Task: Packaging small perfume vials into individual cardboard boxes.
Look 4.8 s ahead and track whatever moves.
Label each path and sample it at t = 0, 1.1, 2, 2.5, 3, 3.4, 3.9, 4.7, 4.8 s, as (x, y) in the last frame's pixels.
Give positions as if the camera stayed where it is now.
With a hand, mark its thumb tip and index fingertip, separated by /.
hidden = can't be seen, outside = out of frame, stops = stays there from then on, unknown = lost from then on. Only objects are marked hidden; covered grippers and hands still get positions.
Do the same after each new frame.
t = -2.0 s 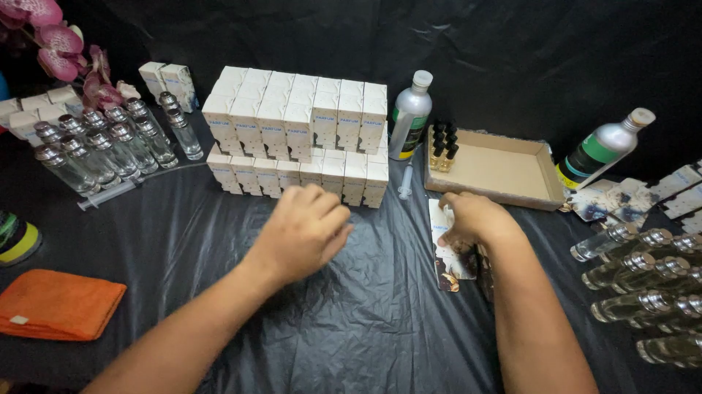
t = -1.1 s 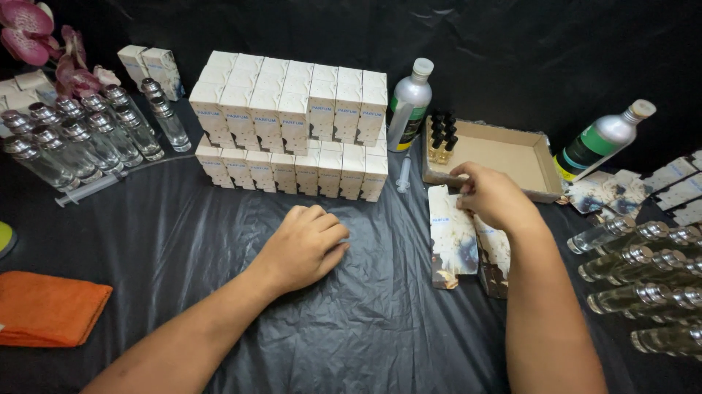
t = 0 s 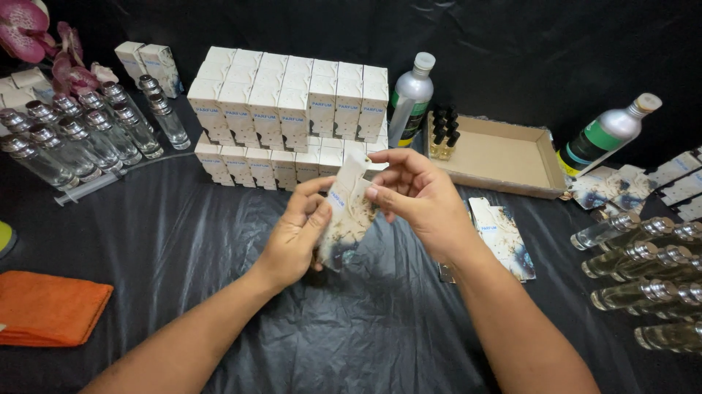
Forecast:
marble-patterned perfume box: (347, 214) (346, 192) (361, 199) stops
left hand: (325, 204)/(334, 184) (344, 219)/(342, 230) (353, 233)/(349, 244) (350, 233)/(349, 242) (346, 225)/(346, 233) (347, 227)/(348, 237) (345, 223)/(346, 233) (345, 225)/(345, 235) (346, 229)/(346, 238)
right hand: (364, 192)/(369, 155) (334, 211)/(344, 189) (365, 177)/(368, 173) (356, 182)/(357, 177) (350, 190)/(353, 184) (356, 183)/(360, 181) (334, 223)/(337, 211) (337, 215)/(342, 208) (350, 198)/(352, 193)

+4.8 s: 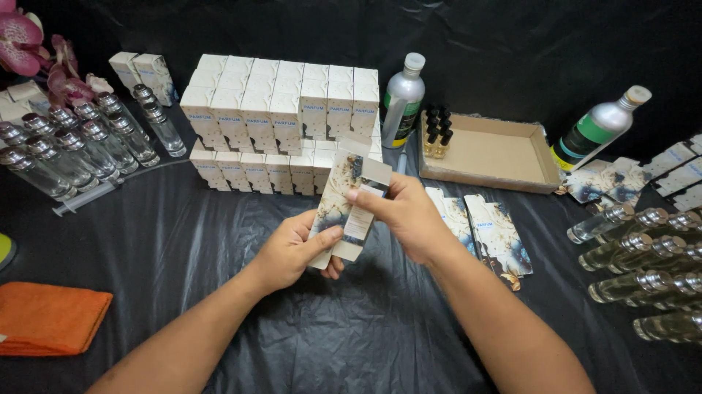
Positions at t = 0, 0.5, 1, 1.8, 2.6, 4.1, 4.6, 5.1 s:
marble-patterned perfume box: (350, 202) (352, 178) (339, 214) (351, 217) (352, 249) stops
left hand: (341, 229)/(342, 238) (326, 216)/(314, 191) (320, 208)/(320, 198) (346, 253)/(322, 171) (347, 261)/(347, 215) (354, 265)/(355, 215) stops
right hand: (343, 198)/(345, 193) (380, 159)/(382, 161) (340, 244)/(323, 194) (347, 229)/(355, 180) (355, 183)/(348, 176) (349, 192)/(350, 181) (350, 191)/(351, 181) (357, 192)/(354, 181)

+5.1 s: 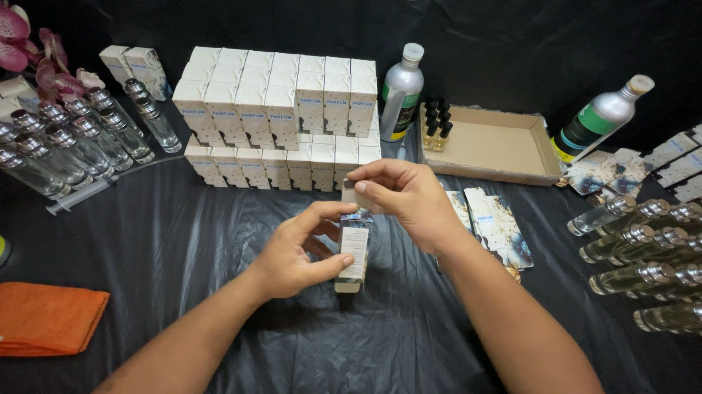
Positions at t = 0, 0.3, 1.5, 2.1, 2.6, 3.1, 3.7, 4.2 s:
marble-patterned perfume box: (353, 246) (355, 247) (344, 234) (338, 231) (325, 205) (344, 215) (344, 223) (351, 235)
left hand: (350, 261)/(350, 209) (351, 262)/(353, 211) (340, 246)/(335, 196) (333, 237)/(323, 184) (307, 204)/(289, 174) (346, 244)/(321, 176) (342, 244)/(332, 180) (349, 253)/(347, 203)
right hand: (354, 187)/(351, 176) (344, 189)/(347, 178) (357, 195)/(344, 186) (350, 211)/(341, 195) (348, 233)/(341, 173) (350, 195)/(365, 150) (348, 202)/(345, 190) (354, 174)/(350, 172)

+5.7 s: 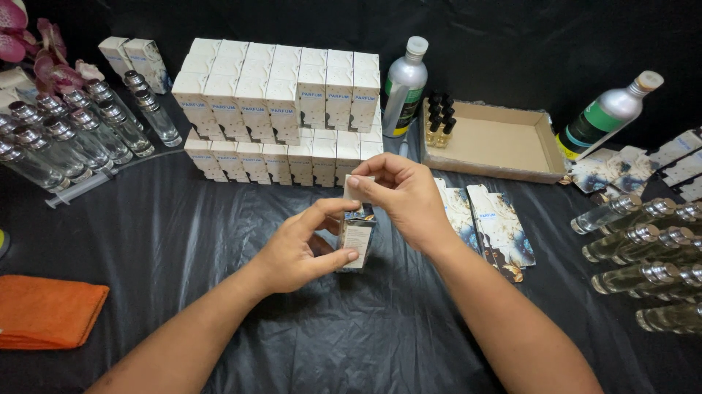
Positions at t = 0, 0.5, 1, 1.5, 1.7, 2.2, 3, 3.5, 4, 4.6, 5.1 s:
marble-patterned perfume box: (355, 238) (356, 239) (356, 238) (354, 236) (353, 235) (338, 230) (340, 215) (341, 217) (343, 216) (345, 216) (334, 208)
small black-capped perfume vial: (445, 134) (445, 134) (445, 134) (445, 134) (445, 134) (445, 134) (445, 134) (446, 135) (451, 127) (355, 172) (336, 180)
left hand: (353, 256)/(354, 203) (354, 256)/(355, 204) (353, 256)/(354, 204) (351, 254)/(353, 202) (350, 253)/(351, 202) (344, 251)/(353, 197) (331, 232)/(312, 159) (336, 235)/(318, 162) (337, 234)/(321, 164) (342, 236)/(327, 165) (334, 224)/(319, 170)
right hand: (346, 180)/(350, 172) (344, 184)/(348, 175) (344, 182)/(350, 173) (349, 179)/(349, 170) (358, 179)/(353, 171) (336, 217)/(338, 163) (388, 160)/(392, 118) (452, 132)/(460, 116) (453, 127)/(461, 119) (364, 162)/(368, 141) (337, 187)/(337, 167)

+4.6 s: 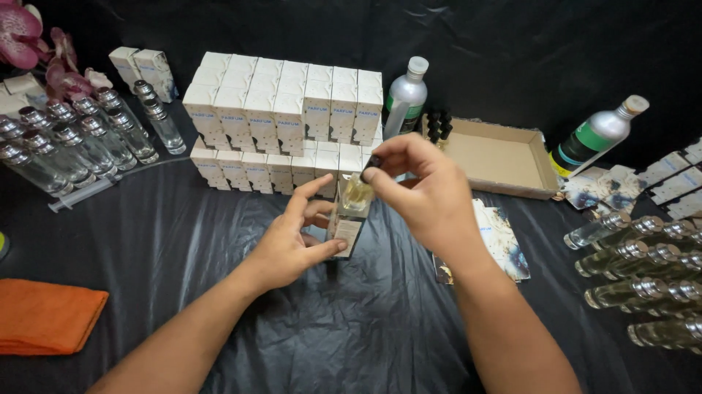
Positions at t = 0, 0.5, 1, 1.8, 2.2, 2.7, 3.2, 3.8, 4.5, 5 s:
marble-patterned perfume box: (348, 227) (337, 218) (337, 221) (340, 226) (339, 224) (338, 225) (324, 200) (327, 202) (324, 135) (316, 136)
small black-capped perfume vial: (361, 184) (342, 191) hidden hidden hidden hidden hidden hidden hidden hidden
left hand: (344, 245)/(330, 176) (336, 234)/(322, 181) (335, 234)/(320, 174) (340, 239)/(337, 193) (337, 236)/(321, 186) (337, 236)/(321, 184) (323, 216)/(305, 164) (318, 225)/(313, 178) (322, 142)/(325, 122) (315, 134)/(317, 118)
right hand: (369, 174)/(373, 154) (342, 198)/(341, 179) (345, 206)/(337, 190) (353, 184)/(344, 179) (354, 189)/(348, 182) (351, 191)/(341, 183) (324, 233)/(345, 166) (349, 218)/(324, 191) (414, 201)/(417, 198) (414, 203)/(420, 201)

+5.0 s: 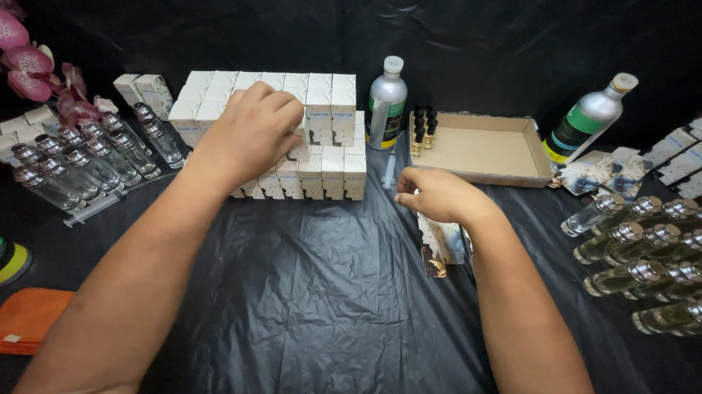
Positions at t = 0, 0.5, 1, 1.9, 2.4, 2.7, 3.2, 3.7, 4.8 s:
marble-patterned perfume box: (441, 235) (441, 235) (435, 230) (423, 220) (343, 202) (319, 194) (292, 205) (288, 207) (292, 195)
left hand: (294, 138)/(293, 123) (296, 143)/(297, 128) (334, 243)/(328, 242) (326, 241)/(325, 243) (336, 238)/(342, 214) (318, 218)/(315, 187) (321, 211)/(328, 200) (311, 206)/(322, 178) (328, 216)/(325, 200)
right hand: (396, 198)/(404, 196) (422, 204)/(427, 184) (433, 218)/(430, 187) (453, 190)/(441, 167) (379, 179)/(373, 142) (357, 190)/(360, 131) (331, 191)/(339, 137) (323, 197)/(325, 144) (307, 202)/(315, 175)

